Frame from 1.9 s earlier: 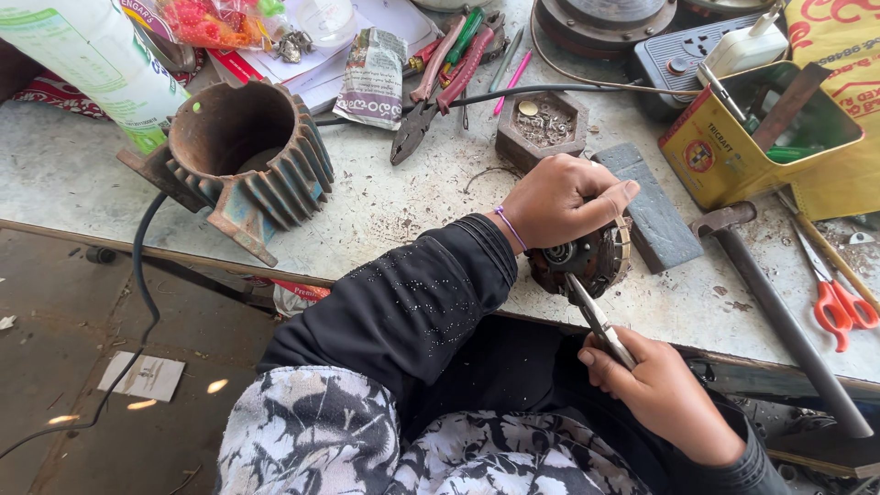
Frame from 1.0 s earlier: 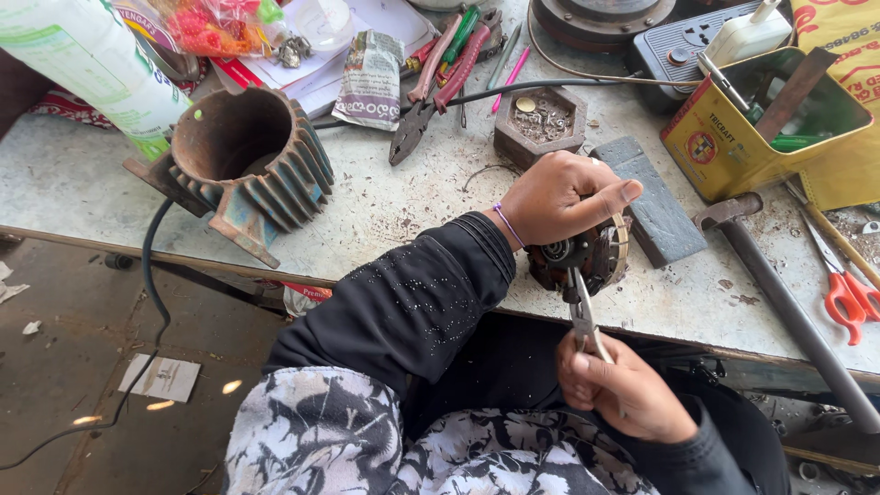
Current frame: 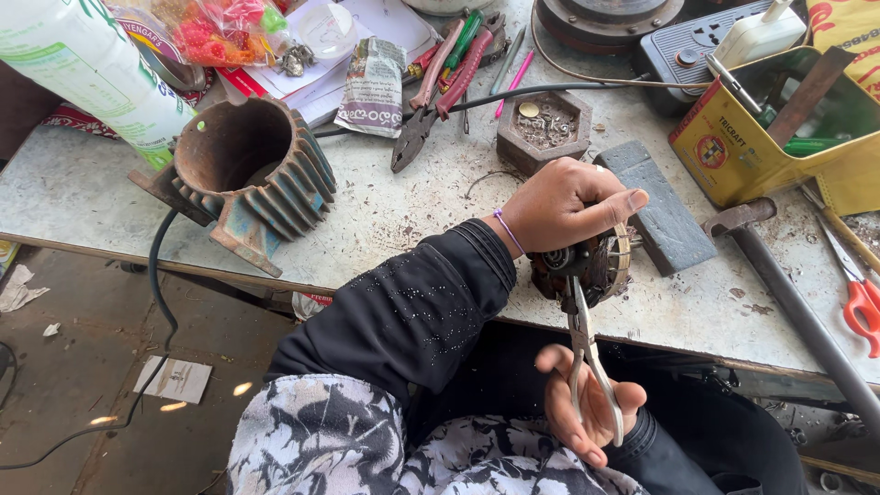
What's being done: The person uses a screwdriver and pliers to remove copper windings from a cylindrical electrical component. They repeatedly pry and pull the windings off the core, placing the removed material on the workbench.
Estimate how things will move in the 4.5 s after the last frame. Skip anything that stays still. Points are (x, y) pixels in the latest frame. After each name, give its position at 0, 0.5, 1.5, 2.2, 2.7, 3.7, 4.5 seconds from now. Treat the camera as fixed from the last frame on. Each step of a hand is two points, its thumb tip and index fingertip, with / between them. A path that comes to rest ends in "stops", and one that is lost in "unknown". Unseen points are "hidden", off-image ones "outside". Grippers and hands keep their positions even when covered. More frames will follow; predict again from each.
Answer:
round motor stator with copper windings: (582, 264) (584, 263) (586, 262) (581, 260) (578, 255) (577, 249) (577, 244)
silver needle-nose pliers: (582, 338) (574, 343) (579, 339) (576, 333) (588, 326) (572, 323) (585, 319)
left hand: (641, 198)/(593, 222) (641, 199)/(597, 224) (646, 199)/(606, 223) (638, 187)/(592, 220) (620, 176)/(593, 202) (622, 169)/(601, 192) (618, 161)/(593, 192)
right hand: (646, 380)/(542, 364) (587, 384)/(560, 375) (663, 350)/(573, 374) (589, 354)/(560, 372) (585, 358)/(597, 346) (568, 369)/(560, 349) (613, 341)/(617, 331)

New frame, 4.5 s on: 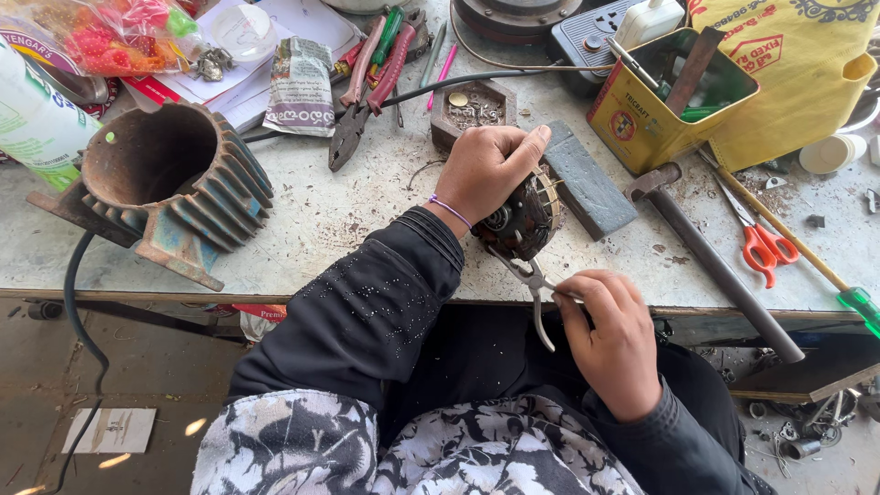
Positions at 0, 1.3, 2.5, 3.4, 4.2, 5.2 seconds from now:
round motor stator with copper windings: (520, 214) (514, 210) (522, 207) (525, 222) (531, 230) (527, 213)
silver needle-nose pliers: (536, 282) (542, 271) (559, 258) (559, 287) (542, 305) (559, 284)
left hand: (546, 132)/(529, 165) (538, 123)/(519, 157) (542, 124)/(526, 156) (555, 145)/(542, 171) (562, 155)/(531, 185) (549, 133)/(534, 156)
right hand: (563, 298)/(565, 287) (550, 316)/(558, 262) (563, 284)/(576, 247) (558, 317)/(569, 309) (573, 329)/(529, 343) (577, 318)/(574, 255)

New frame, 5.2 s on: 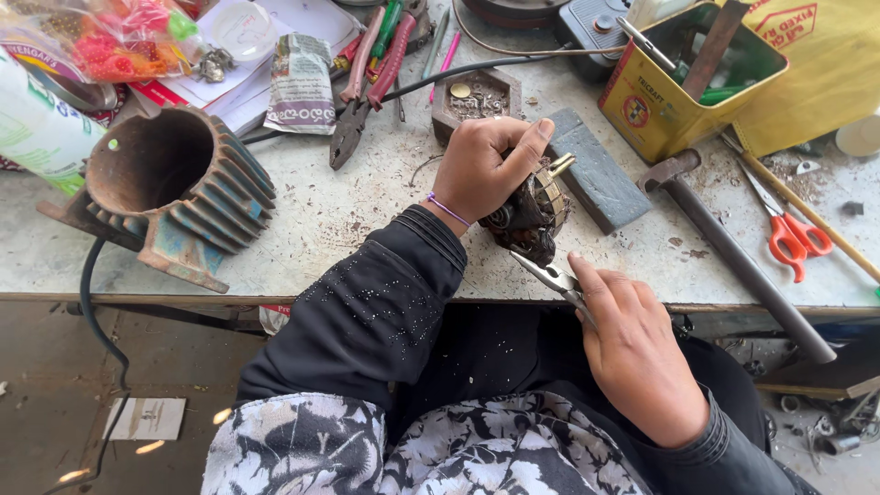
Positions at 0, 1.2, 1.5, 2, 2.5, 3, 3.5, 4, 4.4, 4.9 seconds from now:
round motor stator with copper windings: (528, 209) (526, 218) (524, 222) (525, 225) (525, 218) (528, 222) (529, 219) (527, 221) (518, 203) (510, 177)
silver needle-nose pliers: (561, 283) (571, 325) (553, 325) (539, 305) (532, 294) (536, 296) (540, 290) (544, 291) (554, 269) (570, 260)
dark clump of copper winding: (542, 253) (542, 253) (542, 253) (542, 253) (542, 253) (542, 253) (542, 253) (479, 272) (495, 248) (510, 230)
left hand: (548, 125)/(535, 150) (552, 140)/(521, 170) (558, 147)/(522, 175) (561, 158)/(528, 182) (564, 151)/(530, 179) (570, 159)/(546, 181) (574, 157)/(549, 180) (565, 152)/(539, 176) (547, 129)/(532, 154) (535, 90)/(527, 127)
right hand: (581, 318)/(576, 253) (591, 344)/(554, 345) (575, 345)/(543, 351) (562, 313)/(522, 327) (563, 312)/(520, 306) (582, 302)/(510, 288) (590, 306)/(512, 278) (584, 304)/(539, 324) (583, 282)/(547, 304) (563, 278)/(584, 247)

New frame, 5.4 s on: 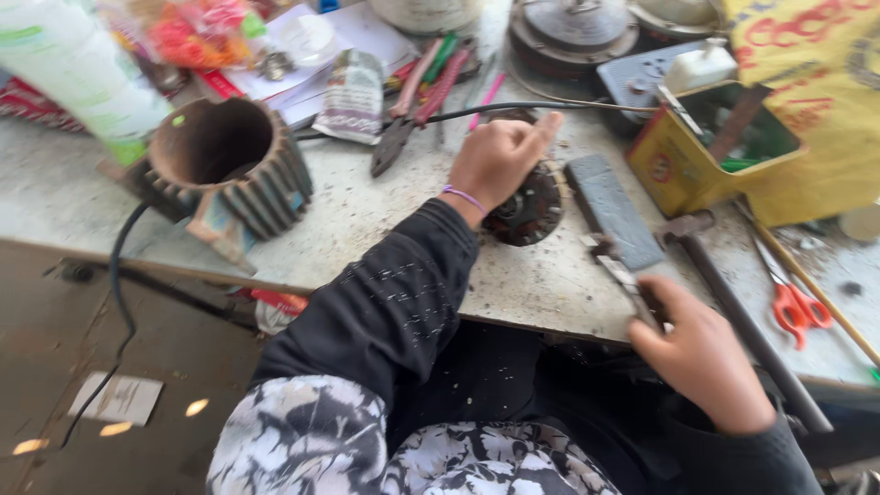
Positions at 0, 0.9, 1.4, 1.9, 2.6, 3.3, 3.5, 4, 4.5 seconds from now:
silver needle-nose pliers: (628, 285) (635, 275) (609, 173) (605, 161) (601, 166) (604, 151) (612, 153) (637, 148) (637, 260)
dark clump of copper winding: (601, 247) (616, 237) (592, 126) (571, 144) (561, 154) (564, 160) (572, 156) (570, 138) (570, 138)
left hand: (557, 121)/(529, 168) (553, 118)/(528, 160) (555, 120)/(528, 157) (564, 126)/(529, 164) (561, 123)/(522, 164) (561, 122)/(519, 164) (562, 122)/(523, 160) (562, 123)/(522, 162) (566, 126)/(551, 151)
right hand: (635, 320)/(645, 277) (635, 311)/(633, 274) (599, 193)/(602, 175) (621, 169)/(626, 157) (614, 177)/(622, 166) (648, 144)/(646, 135) (664, 134)/(659, 131) (715, 119)/(711, 117) (724, 262)/(719, 253)

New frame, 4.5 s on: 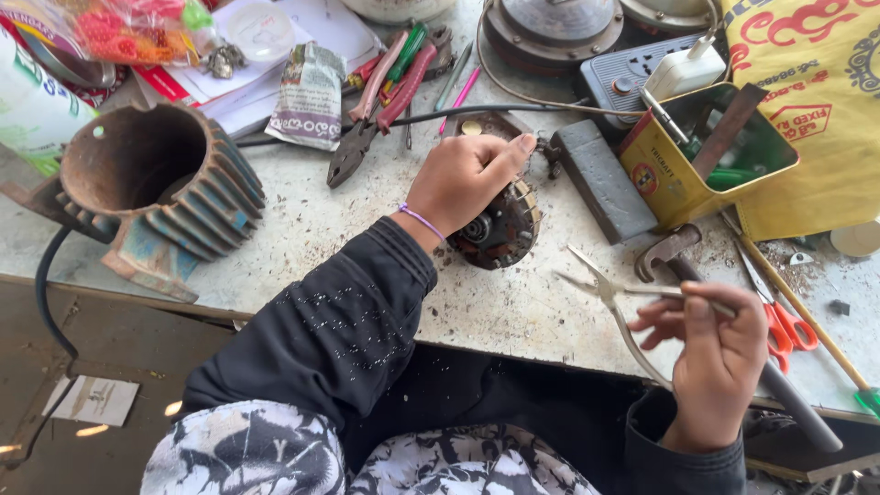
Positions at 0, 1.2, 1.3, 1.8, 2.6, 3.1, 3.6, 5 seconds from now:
round motor stator with copper windings: (495, 223) (497, 232) (498, 233) (497, 232) (497, 236) (494, 237) (492, 237) (478, 252)
silver needle-nose pliers: (606, 289) (640, 308) (642, 313) (625, 265) (621, 254) (604, 260) (641, 258) (531, 300)
left hand: (529, 143)/(517, 166) (547, 167)/(516, 199) (547, 166)/(514, 199) (547, 164)/(513, 199) (547, 167)/(512, 200) (543, 172)/(515, 193) (540, 173)/(513, 193) (553, 215)/(507, 222)
right hand: (699, 296)/(693, 286) (647, 342)/(658, 321) (631, 350)/(652, 325) (577, 256)/(559, 236) (578, 255)/(567, 250) (564, 267)/(561, 269) (600, 262)/(598, 245) (528, 329)/(555, 283)

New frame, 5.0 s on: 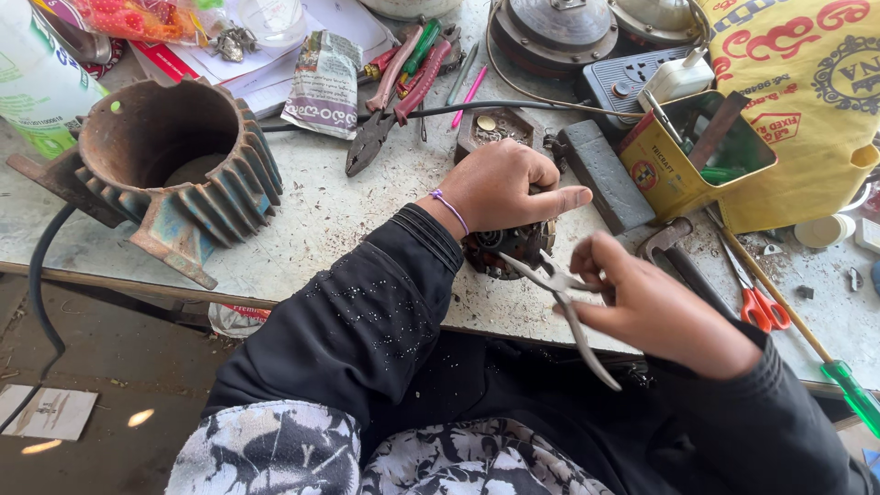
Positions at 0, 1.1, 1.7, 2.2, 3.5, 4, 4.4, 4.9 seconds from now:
round motor stator with copper windings: (510, 237) (511, 237) (514, 240) (521, 248) (521, 243) (514, 227) (510, 213) (514, 210)
silver needle-nose pliers: (557, 282) (554, 279) (563, 291) (567, 306) (550, 298) (552, 276) (561, 237) (581, 247)
left hand: (586, 200)/(535, 209) (591, 192)/(537, 209) (586, 178)/(534, 207) (598, 210)/(546, 214) (581, 172)/(530, 204) (570, 151)/(520, 187) (554, 126)/(506, 174) (561, 127)/(505, 175)
right hand: (557, 309)/(577, 266) (569, 322)/(570, 256) (560, 314)/(585, 298) (575, 333)/(594, 332) (550, 344)/(532, 352) (557, 299)/(577, 282) (594, 248)/(600, 224) (584, 273)/(577, 256)

